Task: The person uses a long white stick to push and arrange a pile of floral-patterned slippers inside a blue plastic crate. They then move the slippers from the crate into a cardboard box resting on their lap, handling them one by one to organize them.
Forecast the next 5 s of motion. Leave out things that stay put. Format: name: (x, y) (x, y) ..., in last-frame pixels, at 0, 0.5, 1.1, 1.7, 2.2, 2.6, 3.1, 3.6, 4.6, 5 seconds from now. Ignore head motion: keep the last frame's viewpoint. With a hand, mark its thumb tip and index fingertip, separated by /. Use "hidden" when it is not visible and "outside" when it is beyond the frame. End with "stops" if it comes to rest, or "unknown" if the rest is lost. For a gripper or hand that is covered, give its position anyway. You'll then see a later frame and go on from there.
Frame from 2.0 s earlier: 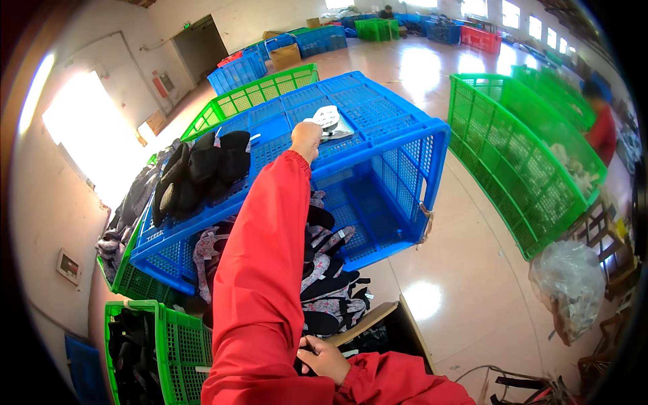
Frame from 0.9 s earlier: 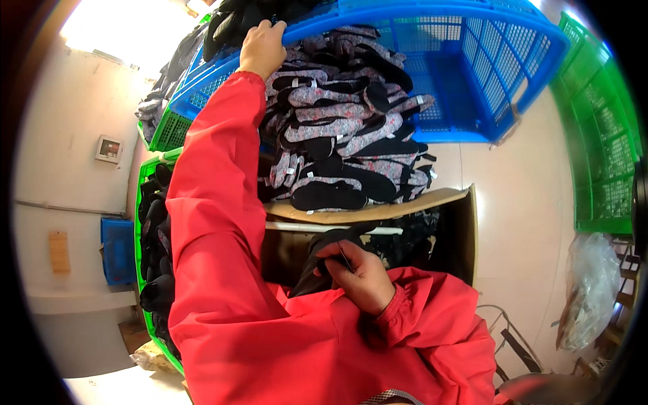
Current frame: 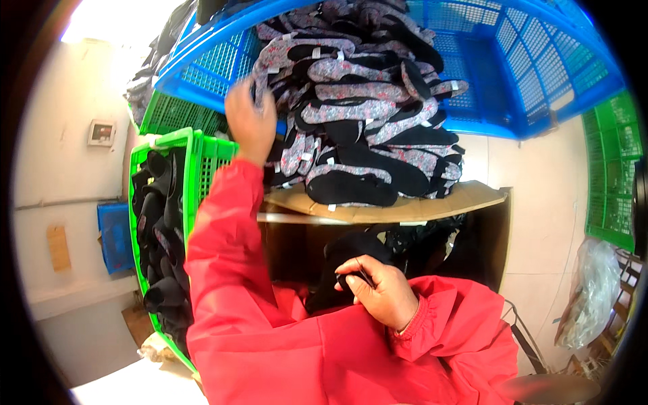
black thread snips with cord: (354, 278) (362, 263) (368, 262) (371, 262) (373, 258) (377, 262) (377, 259) (427, 227) (521, 205) (519, 197)
floral slipper: hidden (297, 157) (297, 157) (297, 157) (300, 153) (314, 165) (356, 181) (367, 195) stops
floral slipper: hidden hidden hidden hidden hidden hidden (318, 148) (318, 148) (310, 154) (364, 166)
left hand: (269, 94)/(253, 78) (272, 168)/(261, 173) (275, 165)/(270, 173) (275, 159)/(267, 165) (278, 153)/(269, 158) (321, 184)/(315, 181) (416, 184)/(419, 176) (290, 142)/(288, 139) (289, 142)/(287, 140) (348, 188)/(350, 164)
right hand: (350, 278)/(342, 272) (360, 263)/(353, 258) (363, 262)/(356, 255) (369, 262)/(364, 257) (370, 259)/(363, 256) (373, 259)/(367, 255) (376, 257)/(370, 253) (427, 225)/(423, 218) (523, 205)/(523, 199) (521, 197)/(520, 190)

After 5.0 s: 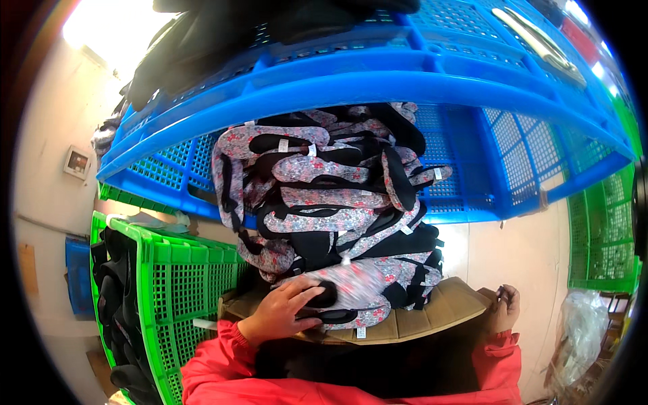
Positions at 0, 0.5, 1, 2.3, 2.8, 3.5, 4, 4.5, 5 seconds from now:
long white stick: (206, 325) (206, 325) (206, 325) (206, 325) (206, 325) (168, 360) (380, 360) (510, 202) (461, 153)
black thread snips with cord: (503, 295) (506, 297) (503, 294) (507, 288) (523, 312) (526, 392) hidden (557, 305) (528, 211)
floral slipper: (227, 187) (236, 190) (256, 189) hidden hidden hidden hidden hidden hidden
pile of floral slippers: (324, 208) (324, 208) (324, 208) (342, 204) (342, 180) (342, 180) (342, 180) (342, 180) (392, 215)
left hand: (318, 317)/(321, 294) (234, 155)/(231, 156) (261, 159)/(264, 149) (313, 255)/(315, 236) (268, 360)/(258, 348) (176, 375)/(182, 378) outside (497, 185)/(499, 181) (432, 116)/(435, 106)
right hand: (504, 295)/(505, 288) (506, 298)/(505, 289) (505, 295)/(504, 288) (506, 291)/(504, 284) (521, 314)/(523, 302) (527, 392)/(531, 385) unknown

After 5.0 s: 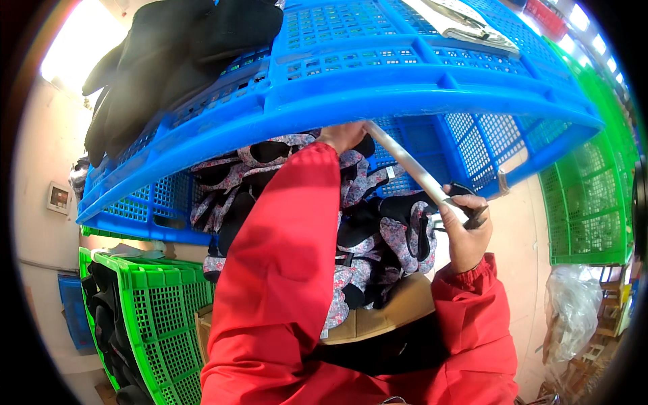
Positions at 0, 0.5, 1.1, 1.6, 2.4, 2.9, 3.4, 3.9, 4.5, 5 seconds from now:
long white stick: (397, 152) (381, 151) (414, 225) (414, 166) (329, 152) (362, 244) (450, 183) (321, 163) (274, 178) (312, 258)
black thread snips with cord: (466, 206) (465, 180) (568, 228) (565, 239) (424, 152) (579, 238) hidden (336, 166) (288, 211) (499, 312)
pile of floral slippers: (349, 218) (353, 224) (302, 218) (312, 225) (333, 229) (291, 216) (269, 219) (325, 244) (316, 229) (281, 216)
left hand: (366, 118)/(367, 108) (345, 126)/(341, 114) (368, 207)/(359, 210) (386, 148)/(383, 144) (313, 137)/(309, 135) (332, 225)/(323, 230) (413, 175)/(411, 174) (260, 122)/(258, 119) (271, 145)/(270, 143) (313, 229)/(305, 234)
right hand: (444, 207)/(456, 200) (449, 180)/(460, 174) (563, 242)/(574, 232) (591, 246)/(588, 236) (418, 155)/(435, 130) (591, 237)/(592, 206) unknown

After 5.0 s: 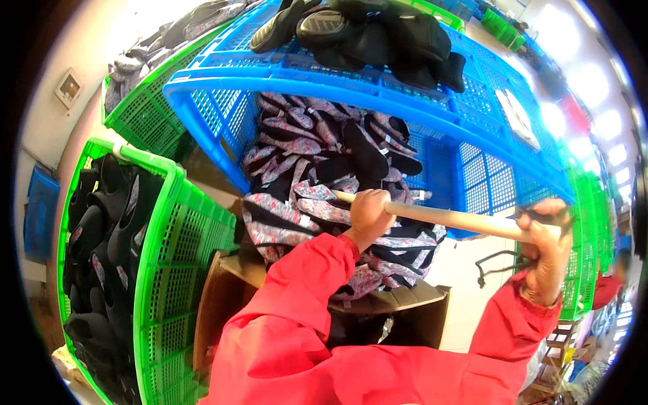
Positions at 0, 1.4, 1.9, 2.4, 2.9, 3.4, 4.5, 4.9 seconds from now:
long white stick: (430, 216) (359, 158) (433, 240) (425, 158) hidden hidden (470, 192) (446, 162)
black thread snips with cord: (539, 219) (432, 182) (564, 268) (502, 229) hidden hidden (522, 260) (487, 182)
pile of floral slippers: (334, 192) (326, 183) (306, 199) (351, 194) (363, 208) (351, 210) (379, 206) (394, 215)
left hand: (392, 207)/(385, 208) (341, 139)/(334, 141) (400, 217)/(390, 224) (401, 133)/(404, 129) (356, 107)/(355, 104) (363, 122)/(360, 120) (454, 169)/(453, 163) (425, 146)/(422, 144)
right hand: (537, 224)/(543, 207) (422, 189)/(436, 175) (563, 275)/(570, 252) (498, 225)/(508, 227) (438, 137)/(439, 138) (487, 139)/(485, 144) (523, 261)/(527, 260) (479, 180)/(484, 175)

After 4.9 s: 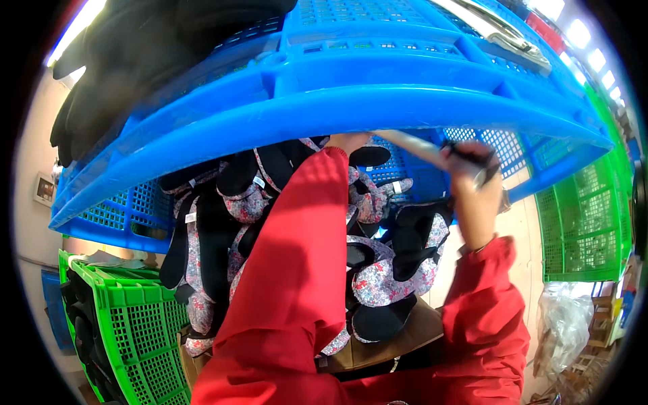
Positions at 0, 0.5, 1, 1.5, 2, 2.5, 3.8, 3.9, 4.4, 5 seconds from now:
long white stick: (403, 142) (439, 178) (440, 277) (430, 188) (394, 188) (387, 171) (431, 188) (418, 189) (366, 179) (370, 171)
black thread snips with cord: (470, 159) (559, 169) (596, 249) (519, 244) (459, 209) (445, 187) (539, 255) (500, 244) (425, 209) (473, 138)
pile of floral slippers: (349, 243) (289, 245) (266, 268) (298, 253) (332, 244) (337, 240) (326, 240) (344, 238) (327, 231) (287, 235)
left hand: (376, 126)/(373, 124) (401, 175)/(399, 176) (391, 269)/(382, 270) (407, 154)/(396, 151) (370, 169)/(363, 170) (360, 151)/(357, 152) (395, 155)/(389, 154) (383, 156)/(379, 155) (339, 159)/(335, 155) (338, 176)/(337, 174)
right hand: (454, 160)/(460, 149) (561, 167)/(554, 164) (603, 247)/(602, 232) (500, 256)/(518, 246) (447, 215)/(458, 205) (433, 192)/(442, 184) (531, 257)/(543, 251) (485, 243)/(499, 238) (405, 207)/(417, 203) (466, 136)/(466, 133)

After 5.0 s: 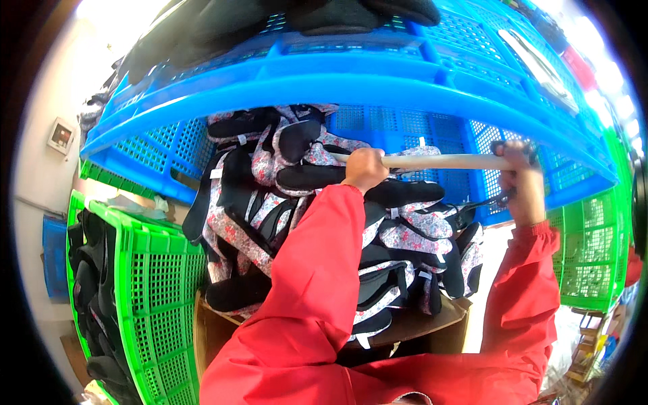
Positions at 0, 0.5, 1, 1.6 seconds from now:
long white stick: (420, 162) (430, 204) (380, 131) (349, 158)
black thread snips with cord: (514, 152) (538, 246) (461, 172) (412, 168)
pile of floral slippers: (334, 208) (317, 214) (315, 219) (303, 217)
left hand: (383, 162)/(382, 160) (400, 189)/(398, 186) (332, 99)/(333, 92) (318, 141)/(314, 139)
right hand: (509, 149)/(509, 147) (533, 247)/(536, 242) (450, 177)/(463, 167) (399, 177)/(417, 169)

